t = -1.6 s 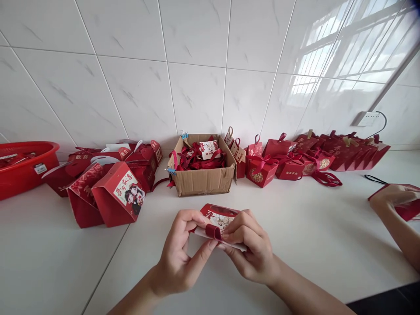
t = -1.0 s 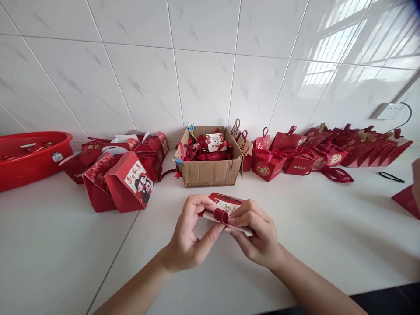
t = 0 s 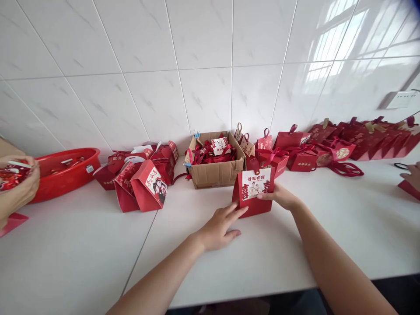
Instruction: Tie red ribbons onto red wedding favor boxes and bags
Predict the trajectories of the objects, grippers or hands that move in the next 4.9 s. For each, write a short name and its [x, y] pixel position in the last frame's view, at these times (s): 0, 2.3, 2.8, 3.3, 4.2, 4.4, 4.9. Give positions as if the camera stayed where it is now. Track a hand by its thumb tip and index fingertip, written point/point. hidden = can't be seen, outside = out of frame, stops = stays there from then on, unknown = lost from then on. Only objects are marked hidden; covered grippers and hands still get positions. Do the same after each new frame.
red favor box with white tag and red loop: [254, 191] [255, 164] stops
red favor box with cartoon wedding couple: [150, 186] [159, 191] [222, 209] [223, 214] [217, 207] [216, 208] [212, 208]
left hand: [240, 233]/[248, 207] [146, 176]/[146, 177] [215, 198]/[216, 198] [214, 199]/[213, 196] [211, 192]/[211, 200] [210, 191]/[211, 199] [204, 191]/[204, 194]
right hand: [258, 193]/[255, 182] [245, 194]/[252, 200] [233, 205]/[237, 180] [236, 198]/[237, 197] unknown

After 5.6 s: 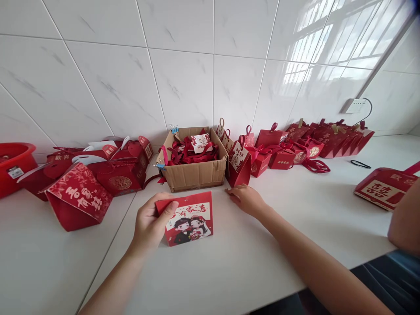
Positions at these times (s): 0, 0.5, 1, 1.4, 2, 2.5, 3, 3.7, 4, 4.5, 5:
red favor box with cartoon wedding couple: [188, 219] [188, 219] [185, 209] [174, 201] [170, 201] stops
gold ribbon strip: hidden hidden hidden [229, 197] [220, 244] [213, 256] [213, 256] [213, 262] [211, 258] [207, 245] [207, 247]
left hand: [176, 202]/[175, 204] [176, 202]/[175, 204] [173, 199]/[173, 198] [170, 199]/[153, 187] [203, 226]/[210, 225] [202, 225]/[208, 229] [203, 222]/[209, 230] [208, 225]/[212, 232] [208, 224]/[210, 230] [206, 225]/[210, 232] [206, 227]/[208, 231]
right hand: [232, 196]/[227, 194] [240, 197]/[240, 199] [236, 192]/[236, 197] [227, 190]/[229, 201] [214, 218]/[217, 230] [212, 221]/[214, 230] [235, 197]/[234, 203] [215, 225]/[209, 210] [216, 224]/[210, 212] [214, 227]/[211, 213] [215, 230]/[207, 212]

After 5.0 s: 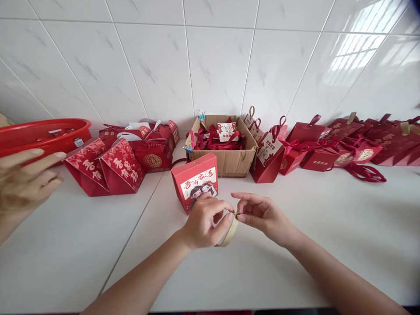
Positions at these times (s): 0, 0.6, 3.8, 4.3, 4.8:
gold ribbon strip: [230, 233] [232, 250] [243, 209] [299, 235] [311, 246]
right hand: [239, 218]/[231, 198] [239, 228]/[226, 212] [257, 197]/[250, 183] [300, 195]/[286, 175] [314, 205]/[299, 179]

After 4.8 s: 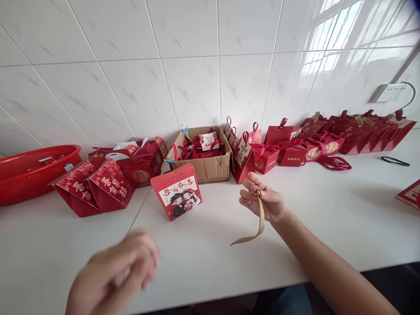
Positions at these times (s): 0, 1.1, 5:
red favor box with cartoon wedding couple: [177, 192] [202, 210] [213, 227]
gold ribbon strip: [259, 227] [222, 212] [218, 228]
left hand: [149, 254]/[144, 283] [199, 197]/[196, 195] unknown
right hand: [261, 196]/[251, 176] [232, 203]/[230, 199] [228, 209]/[224, 209]

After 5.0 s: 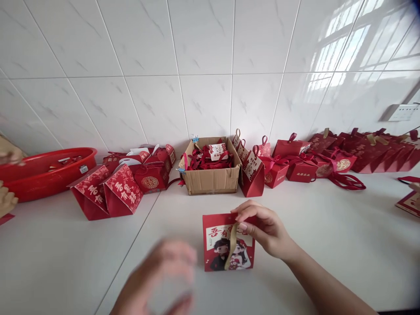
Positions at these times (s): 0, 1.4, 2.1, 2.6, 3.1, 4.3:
red favor box with cartoon wedding couple: [228, 242] [230, 237] [233, 235] [238, 231] [243, 232] [239, 236]
gold ribbon strip: [232, 244] [229, 242] [230, 245] [226, 230] [209, 230] [229, 231]
right hand: [242, 224]/[238, 224] [241, 225]/[237, 226] [240, 223]/[240, 211] [243, 227]/[249, 225] [249, 228]/[256, 227] [248, 244]/[253, 243]

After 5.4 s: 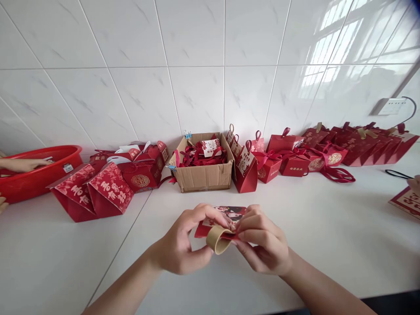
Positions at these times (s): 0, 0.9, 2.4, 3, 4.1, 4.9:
red favor box with cartoon wedding couple: [224, 223] [217, 218] [217, 224] [217, 224] [218, 207] [292, 172]
gold ribbon strip: [218, 240] [210, 241] [210, 242] [214, 263] [215, 176] [302, 144]
left hand: [217, 247]/[228, 232] [213, 228]/[218, 235] [216, 244]/[213, 230] [217, 247]/[222, 258] [214, 211]/[209, 199] [215, 213]/[215, 204]
right hand: [239, 238]/[237, 243] [226, 234]/[221, 225] [227, 237]/[225, 234] [231, 247]/[220, 241] [228, 214]/[230, 185] [294, 172]/[303, 167]

